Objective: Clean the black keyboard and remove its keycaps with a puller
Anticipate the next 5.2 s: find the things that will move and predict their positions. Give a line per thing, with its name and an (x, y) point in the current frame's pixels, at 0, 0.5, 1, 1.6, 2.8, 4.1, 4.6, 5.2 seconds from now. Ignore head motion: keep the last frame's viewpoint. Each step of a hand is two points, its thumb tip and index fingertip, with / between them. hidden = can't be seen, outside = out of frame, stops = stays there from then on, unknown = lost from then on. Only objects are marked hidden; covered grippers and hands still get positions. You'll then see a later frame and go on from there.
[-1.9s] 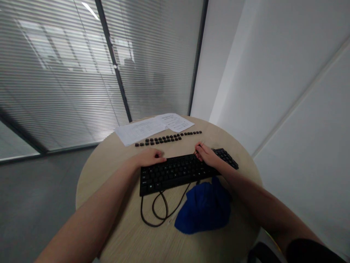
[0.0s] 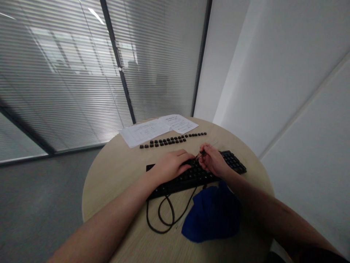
wire keycap puller: (202, 153) (209, 154) (202, 160) (199, 141) (206, 134) (206, 151) stops
small black keycap: (193, 163) (202, 166) (192, 161) (192, 142) (188, 139) stops
left hand: (190, 166)/(194, 159) (188, 165)/(190, 162) (189, 162)/(192, 159) (178, 155)/(178, 156) (174, 157)/(174, 160) (175, 160)/(172, 164) stops
right hand: (203, 146)/(202, 151) (209, 142)/(207, 154) (193, 164)/(191, 164) (192, 144)/(192, 143) (203, 126)/(198, 131) (203, 147)/(206, 152) (202, 152)/(205, 156) (202, 154)/(205, 156)

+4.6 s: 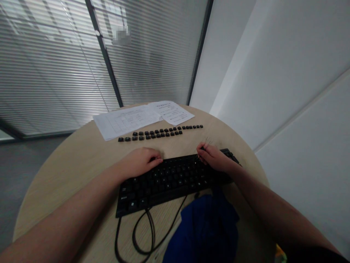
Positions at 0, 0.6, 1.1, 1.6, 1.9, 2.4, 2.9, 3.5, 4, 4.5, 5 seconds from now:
wire keycap puller: (202, 150) (203, 151) (204, 149) (202, 151) (202, 151) (203, 149) (202, 152) (201, 163) (201, 163) (206, 160) (212, 151)
small black keycap: hidden hidden hidden hidden hidden hidden (188, 163) (189, 183) (185, 174) (193, 166) (186, 133)
left hand: (162, 161)/(159, 164) (162, 161)/(158, 165) (162, 160)/(159, 164) (162, 161)/(159, 164) (162, 160)/(159, 164) (161, 161)/(158, 165) (176, 167)/(181, 158) (181, 184)/(184, 182) (180, 176)/(183, 173) (182, 181)/(184, 162) (152, 143)/(153, 142)
right hand: (196, 151)/(199, 156) (196, 154)/(199, 156) (199, 147)/(201, 152) (196, 155)/(198, 157) (195, 156)/(197, 159) (196, 151)/(199, 155) (201, 145)/(200, 151) (198, 146)/(195, 164) (190, 166)/(186, 167) (192, 170)/(191, 164) (186, 134)/(187, 133)

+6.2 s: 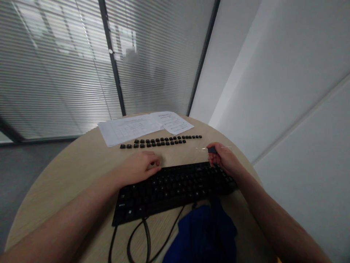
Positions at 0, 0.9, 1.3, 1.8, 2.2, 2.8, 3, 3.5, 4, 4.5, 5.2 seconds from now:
wire keycap puller: (212, 150) (207, 158) (205, 159) (209, 160) (210, 158) (202, 173) (202, 172) (198, 172) (204, 146) hidden hidden
wide black keycap: hidden hidden hidden hidden (198, 161) (187, 173) (185, 171) (187, 171) (193, 147) (190, 142) (190, 141)
left hand: (159, 168)/(156, 169) (161, 171)/(160, 174) (161, 172)/(160, 173) (161, 171)/(160, 173) (163, 170)/(166, 164) (181, 177)/(182, 177) (180, 174)/(181, 174) (181, 176)/(183, 175) (164, 165)/(160, 168) (162, 166)/(159, 169) (164, 167)/(161, 171)
right hand: (213, 144)/(207, 148) (204, 151)/(203, 160) (200, 156)/(203, 165) (204, 155)/(205, 165) (212, 147)/(209, 155) (199, 171)/(196, 178) (203, 164)/(200, 175) (190, 173)/(187, 169) (196, 149)/(196, 148) (193, 143)/(191, 141) (194, 142)/(194, 142)

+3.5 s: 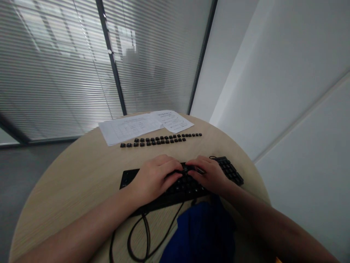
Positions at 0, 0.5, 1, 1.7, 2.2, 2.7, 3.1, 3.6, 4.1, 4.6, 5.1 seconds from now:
wire keycap puller: (197, 169) (203, 145) hidden hidden hidden (228, 148) (215, 150) (228, 147) (214, 155) stops
wide black keycap: (185, 169) (193, 145) (190, 140) stops
left hand: (180, 174)/(181, 173) (164, 163)/(160, 166) (161, 164)/(159, 167) (163, 165)/(161, 170) (162, 165)/(161, 169) (161, 166)/(160, 167) (161, 169)/(160, 169) stops
right hand: (189, 171)/(186, 167) (196, 147)/(196, 146) (193, 141)/(191, 140) (194, 141)/(194, 140) (192, 141)/(192, 141) (233, 135)/(222, 144) (217, 146)/(214, 149) (232, 141)/(226, 145) (210, 152)/(211, 157) (212, 151)/(213, 156) (211, 152)/(212, 159)

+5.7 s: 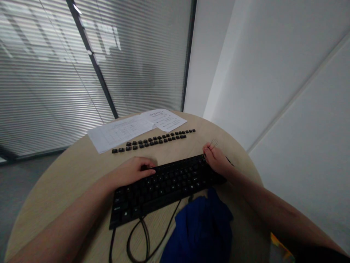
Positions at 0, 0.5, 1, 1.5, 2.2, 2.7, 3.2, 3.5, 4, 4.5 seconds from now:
wire keycap puller: (208, 150) (208, 151) (208, 150) (209, 151) (202, 155) (194, 168) (202, 165) (197, 178) (199, 147) hidden
small black keycap: hidden hidden hidden hidden (186, 164) (183, 181) (183, 179) (183, 182) (186, 150) (188, 136)
left hand: (155, 172)/(154, 174) (155, 172)/(155, 174) (156, 171)/(154, 173) (156, 171)/(154, 174) (173, 174)/(179, 163) (181, 185)/(184, 184) (180, 182)/(182, 179) (180, 183)/(181, 183) (167, 171)/(169, 162) (152, 169)/(151, 173)
right hand: (204, 149)/(204, 155) (204, 146)/(206, 153) (203, 149)/(206, 156) (203, 151)/(205, 157) (203, 150)/(202, 153) (196, 158)/(195, 166) (197, 158)/(194, 166) (184, 185)/(186, 185) (188, 154)/(190, 151) (191, 138)/(192, 137)

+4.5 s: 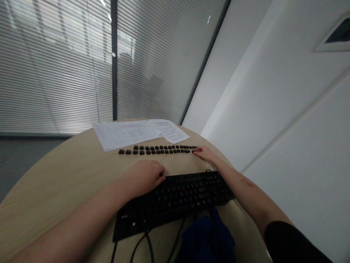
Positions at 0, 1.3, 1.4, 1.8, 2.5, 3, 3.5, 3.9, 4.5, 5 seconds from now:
wire keycap puller: hidden (225, 163) (222, 164) (218, 166) (215, 168) (216, 169) (219, 169) (210, 185) stops
small black keycap: hidden hidden hidden hidden hidden hidden (209, 172) (202, 197) (199, 206) (197, 205)
left hand: (163, 177)/(160, 181) (164, 177)/(157, 179) (164, 178)/(156, 180) (164, 179)/(156, 181) (164, 180)/(156, 182) (164, 180)/(156, 181) (164, 179)/(159, 178) (198, 203)/(200, 199) (199, 206)/(196, 207) (197, 205)/(197, 205)
right hand: (194, 154)/(194, 154) (223, 164)/(220, 160) (220, 165)/(216, 163) (214, 165)/(214, 168) (212, 167)/(211, 171) (212, 169)/(211, 171) (217, 163)/(217, 167) (208, 180)/(206, 183) (211, 171)/(203, 193) (209, 172)/(202, 189)

